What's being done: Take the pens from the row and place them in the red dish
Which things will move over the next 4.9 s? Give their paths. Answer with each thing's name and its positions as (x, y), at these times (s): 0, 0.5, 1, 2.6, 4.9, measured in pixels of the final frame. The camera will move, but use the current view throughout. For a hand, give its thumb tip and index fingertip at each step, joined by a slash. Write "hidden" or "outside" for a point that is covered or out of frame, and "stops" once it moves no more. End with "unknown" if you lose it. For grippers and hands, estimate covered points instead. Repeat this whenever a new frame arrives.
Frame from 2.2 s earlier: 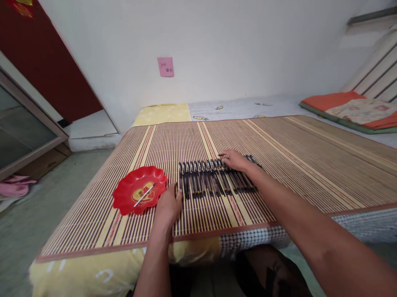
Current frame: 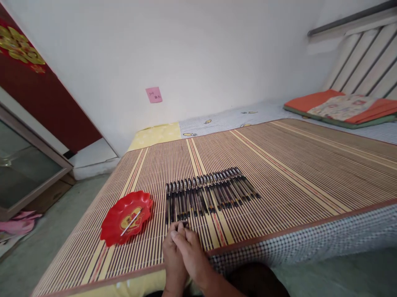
right hand: (174, 231)/(170, 238) (171, 229)/(170, 239) (170, 231)/(169, 241) (170, 236)/(171, 244) (169, 244)/(175, 248)

